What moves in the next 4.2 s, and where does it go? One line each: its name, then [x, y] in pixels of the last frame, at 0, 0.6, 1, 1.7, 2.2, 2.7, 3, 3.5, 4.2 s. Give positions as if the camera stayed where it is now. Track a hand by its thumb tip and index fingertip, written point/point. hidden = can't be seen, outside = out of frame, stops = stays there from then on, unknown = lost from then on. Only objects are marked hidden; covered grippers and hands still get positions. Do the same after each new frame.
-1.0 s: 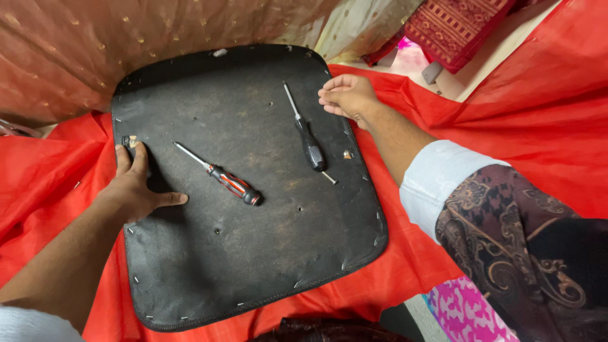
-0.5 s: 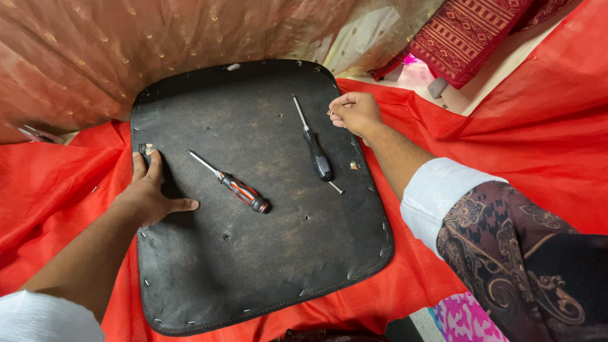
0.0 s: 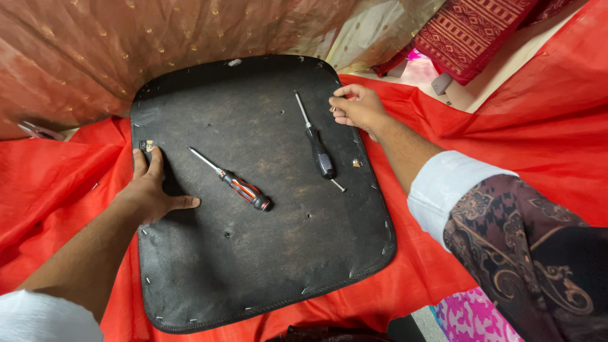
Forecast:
left hand: [197, 206]/[149, 146] [198, 207]/[150, 146] [198, 206]/[149, 145] [199, 206]/[150, 147] [198, 206]/[150, 146] [200, 206]/[151, 145] [166, 177]/[173, 160] [196, 196]/[206, 223] [206, 201]/[212, 222]

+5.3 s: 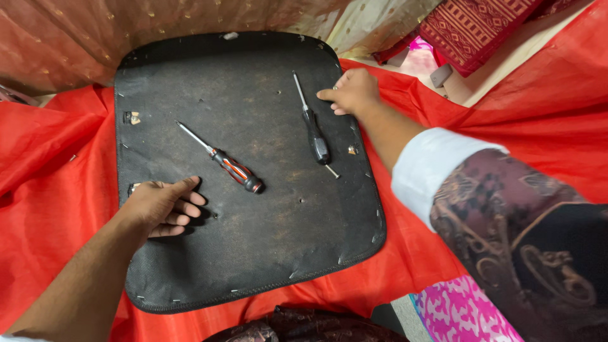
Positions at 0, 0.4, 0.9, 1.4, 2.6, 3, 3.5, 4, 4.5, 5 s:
right hand: [320, 93]/[338, 91] [367, 79]/[364, 79] [336, 91]/[333, 87] [328, 95]/[339, 90] [332, 86]/[340, 87] [334, 85]/[343, 81] [335, 88]/[344, 82] [331, 89]/[340, 90] [332, 89]/[342, 89] [330, 87]/[338, 94]

